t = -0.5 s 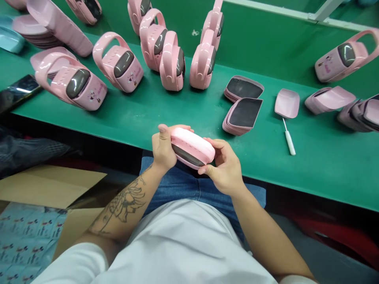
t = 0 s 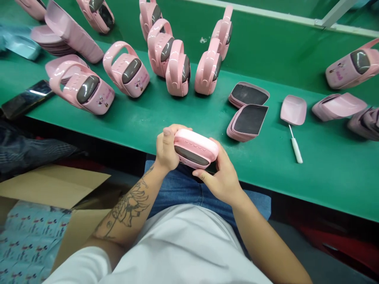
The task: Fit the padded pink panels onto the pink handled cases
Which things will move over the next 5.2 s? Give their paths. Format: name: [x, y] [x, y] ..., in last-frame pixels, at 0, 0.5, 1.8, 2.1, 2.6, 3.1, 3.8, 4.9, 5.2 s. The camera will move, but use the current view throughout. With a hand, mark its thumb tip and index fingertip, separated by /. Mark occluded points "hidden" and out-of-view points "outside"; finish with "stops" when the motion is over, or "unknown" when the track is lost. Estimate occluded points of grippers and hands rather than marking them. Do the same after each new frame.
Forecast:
pink handled case: [195, 149] [201, 147] [333, 32] stops
pink handled case: [223, 33] [223, 33] [223, 33] [223, 33] [236, 32] outside [195, 163] [196, 169] [200, 171]
pink panel with black padding: [250, 94] [250, 94] [243, 95] [248, 84] [298, 68] [309, 69] hidden [208, 170] [212, 175]
left hand: [164, 126]/[191, 136] [176, 111]/[198, 129] [235, 102]/[236, 86] [233, 100]/[235, 85] [241, 41]/outside outside [180, 142]/[203, 153] [191, 150]/[203, 145] [210, 176]/[201, 141]
right hand: [193, 170]/[207, 139] [208, 158]/[212, 134] [254, 86]/[259, 91] [265, 77]/[271, 79] [320, 64]/[310, 66] [330, 63]/[322, 56] [219, 159]/[209, 140] [196, 205]/[214, 156] [199, 207]/[219, 161]

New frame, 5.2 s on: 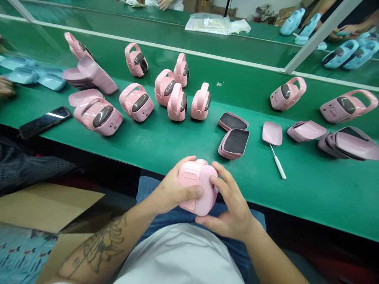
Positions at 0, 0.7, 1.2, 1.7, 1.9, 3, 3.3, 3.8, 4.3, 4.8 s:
pink handled case: [196, 186] [198, 189] [198, 187] [199, 189] [200, 191] [195, 178] [201, 170] [210, 178] [214, 185] [213, 190]
pink panel with black padding: [207, 190] [209, 195] [208, 192] [208, 196] [208, 198] [203, 178] [209, 179] [207, 194] [210, 202] [209, 207]
left hand: [203, 188]/[197, 159] [208, 196]/[204, 166] [209, 192]/[205, 167] [214, 196]/[204, 166] [215, 198]/[205, 167] [201, 171]/[198, 156] [203, 198]/[193, 150] [208, 188]/[204, 158] [206, 196]/[206, 163] [202, 202]/[203, 165]
right hand: [195, 220]/[211, 175] [197, 223]/[209, 177] [196, 215]/[208, 176] [196, 215]/[208, 183] [199, 216]/[210, 184] [199, 204]/[216, 162] [224, 180]/[195, 167] [226, 187]/[215, 164] [228, 200]/[223, 168] [223, 211]/[224, 174]

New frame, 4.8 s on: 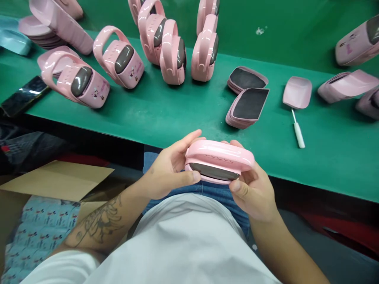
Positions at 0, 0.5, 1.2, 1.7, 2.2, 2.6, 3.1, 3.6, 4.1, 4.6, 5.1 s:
pink handled case: [218, 161] [207, 147] [214, 151] [217, 155] [212, 146] [215, 146] [218, 145] [220, 146] [218, 145] [219, 146] [216, 149]
pink panel with black padding: [213, 179] [208, 165] [213, 168] [214, 174] [202, 155] [204, 156] [207, 154] [209, 155] [207, 155] [211, 157] [210, 162]
left hand: [205, 174]/[205, 134] [194, 154]/[205, 138] [188, 147]/[210, 142] [221, 174]/[208, 134] [216, 170]/[205, 119] [216, 167]/[206, 125] [218, 167]/[207, 125] [219, 166]/[210, 126] [217, 167]/[210, 124] [203, 149]/[210, 119] [203, 159]/[207, 126]
right hand: [229, 183]/[230, 144] [220, 168]/[227, 132] [227, 168]/[226, 131] [236, 170]/[233, 138] [213, 163]/[226, 142] [214, 166]/[226, 141] [216, 163]/[229, 143] [216, 164]/[230, 144] [214, 164]/[229, 144] [216, 164]/[230, 145] [210, 161]/[215, 135]

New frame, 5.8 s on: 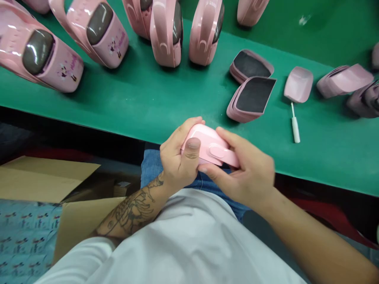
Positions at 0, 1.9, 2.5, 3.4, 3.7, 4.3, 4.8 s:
pink handled case: [208, 147] hidden [332, 13] outside stops
pink handled case: [252, 11] [252, 11] [252, 11] [252, 11] [252, 11] [252, 11] outside
pink panel with black padding: hidden hidden [311, 36] [365, 28] stops
pink panel with black padding: [252, 65] [252, 65] [252, 65] [250, 60] [248, 59] outside outside

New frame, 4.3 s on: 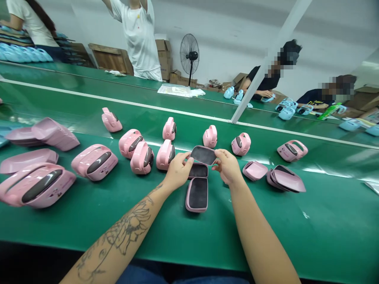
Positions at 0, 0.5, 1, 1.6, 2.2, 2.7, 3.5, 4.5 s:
pink handled case: [210, 137] [216, 135] [232, 175] [125, 282] outside outside outside outside
pink panel with black padding: [204, 155] [249, 157] [281, 173] [189, 230] [168, 254] [162, 280] [161, 281] outside
left hand: [191, 159]/[193, 154] [217, 136]/[212, 130] [226, 143]/[228, 162] outside/[132, 214] outside/[143, 222] outside/[151, 235] outside/[156, 235] outside/[159, 239]
right hand: [214, 149]/[214, 154] [268, 155]/[246, 149] [318, 184]/[276, 151] [219, 224]/[189, 209] outside/[169, 224] outside/[163, 253] outside/[157, 262] outside/[163, 274]

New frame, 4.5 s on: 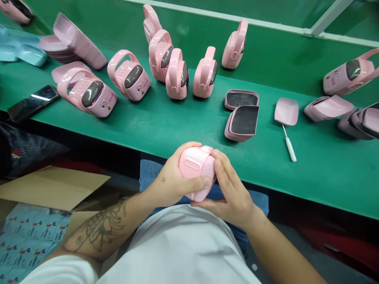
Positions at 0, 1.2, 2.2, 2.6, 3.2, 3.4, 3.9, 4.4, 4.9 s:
pink handled case: [196, 171] [197, 174] [199, 175] [198, 161] [198, 158] [198, 156] [196, 154] stops
pink panel with black padding: [206, 179] [206, 184] [206, 186] [208, 161] [209, 162] [207, 161] [206, 157] stops
left hand: [214, 180]/[201, 147] [214, 190]/[200, 152] [220, 173]/[205, 150] [205, 138]/[202, 140] [216, 140]/[202, 136] [211, 136]/[201, 136] [213, 142]/[213, 136] [208, 141]/[209, 137] [208, 141]/[206, 135]
right hand: [191, 206]/[218, 162] [195, 203]/[215, 172] [197, 197]/[215, 164] [194, 199]/[210, 143] [201, 188]/[208, 134] [198, 185]/[206, 132] [202, 182]/[196, 131] [201, 183]/[196, 129] [200, 173]/[191, 129]

